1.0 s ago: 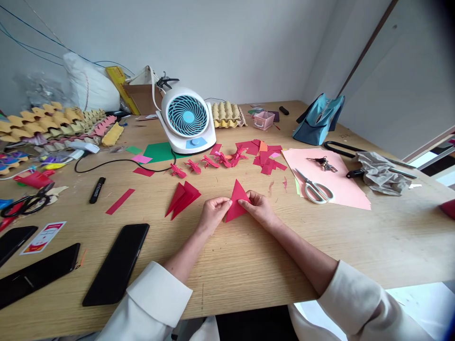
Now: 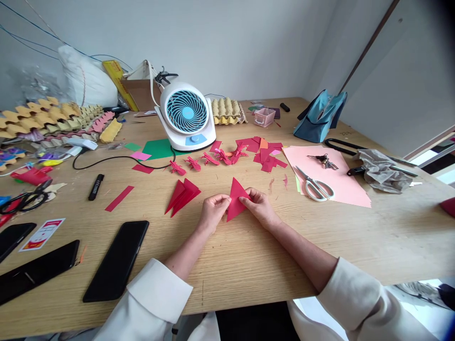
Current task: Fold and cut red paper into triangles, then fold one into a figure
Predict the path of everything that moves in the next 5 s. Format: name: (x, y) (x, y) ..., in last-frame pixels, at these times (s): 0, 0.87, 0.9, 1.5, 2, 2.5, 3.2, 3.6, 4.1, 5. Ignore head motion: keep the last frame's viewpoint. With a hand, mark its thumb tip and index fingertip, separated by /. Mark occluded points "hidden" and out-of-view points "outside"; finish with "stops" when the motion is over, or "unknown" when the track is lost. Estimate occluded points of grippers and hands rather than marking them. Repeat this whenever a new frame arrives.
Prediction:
folded red paper triangle: (237, 200) (236, 204) (236, 204) (236, 204) (236, 207) (237, 207) (233, 200) (230, 191) stops
left hand: (234, 199)/(233, 202) (233, 199)/(234, 201) (233, 199)/(234, 201) (235, 197)/(234, 199) (235, 197)/(235, 198) (233, 196)/(233, 200) (231, 195)/(229, 192) (226, 192)/(222, 190) (232, 196)/(229, 193) (237, 199)/(233, 195)
right hand: (239, 197)/(243, 201) (240, 197)/(244, 198) (241, 197)/(244, 197) (241, 199)/(240, 197) (241, 199)/(238, 201) (242, 200)/(239, 204) (249, 189)/(244, 184) (229, 207)/(232, 208) (239, 197)/(240, 198) (241, 194)/(242, 199)

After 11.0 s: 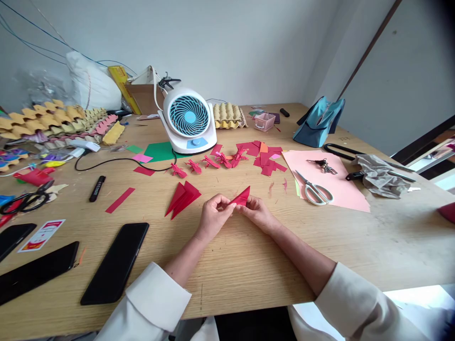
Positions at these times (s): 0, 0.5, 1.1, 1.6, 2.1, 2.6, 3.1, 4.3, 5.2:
folded red paper triangle: (242, 197) (242, 196) (242, 197) (242, 196) (242, 197) (240, 199) (240, 200) (235, 198) (232, 196)
right hand: (236, 210)/(235, 208) (237, 204)/(237, 208) (238, 204)/(237, 208) (236, 205)/(238, 209) (236, 205)/(237, 207) (234, 208)/(237, 209) (235, 209)/(240, 210) (237, 204)/(241, 207) (239, 200)/(244, 206)

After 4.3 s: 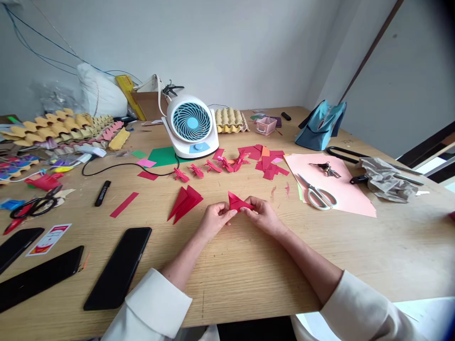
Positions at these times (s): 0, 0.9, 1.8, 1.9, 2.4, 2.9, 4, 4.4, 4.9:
right hand: (239, 209)/(243, 211) (241, 204)/(246, 211) (242, 205)/(245, 212) (242, 205)/(245, 212) (246, 200)/(245, 213) (239, 208)/(242, 211) (240, 208)/(242, 212) (237, 211)/(240, 214) (235, 211)/(239, 213)

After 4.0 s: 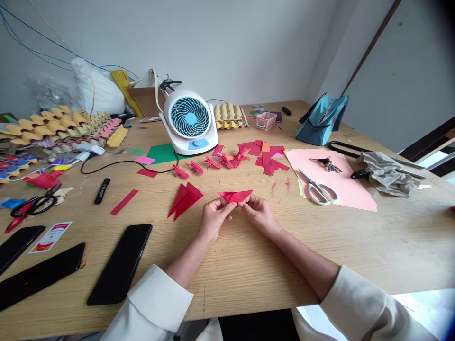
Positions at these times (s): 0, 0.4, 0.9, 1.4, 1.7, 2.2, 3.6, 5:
folded red paper triangle: (235, 196) (237, 197) (237, 197) (240, 199) (241, 199) (239, 200) (235, 201) (236, 206)
left hand: (237, 203)/(235, 204) (238, 203)/(236, 205) (236, 203)/(234, 206) (237, 203)/(234, 206) (236, 202)/(232, 206) (228, 196)/(223, 200) (227, 196)/(226, 201) (222, 202)/(233, 193)
right hand: (240, 204)/(242, 208) (237, 207)/(240, 210) (235, 207)/(240, 209) (235, 207)/(234, 207) (235, 208)/(236, 211) (234, 208)/(238, 212) (239, 202)/(244, 210) (245, 197)/(246, 199)

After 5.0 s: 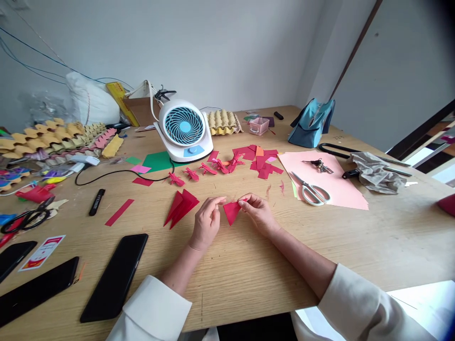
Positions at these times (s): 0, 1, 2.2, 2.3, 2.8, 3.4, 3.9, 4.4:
folded red paper triangle: (231, 211) (234, 214) (237, 214) (238, 215) (241, 215) (234, 202) (231, 201) (230, 200)
left hand: (217, 207)/(227, 198) (232, 210)/(232, 213) (233, 211)/(236, 208) (233, 211)/(233, 200) (236, 213)/(234, 217) (233, 210)/(230, 212) stops
right hand: (240, 202)/(241, 203) (239, 203)/(240, 207) (242, 200)/(244, 207) (243, 199)/(245, 206) (243, 198)/(246, 205) (232, 211)/(241, 213) (231, 212)/(236, 217) (237, 204)/(243, 209)

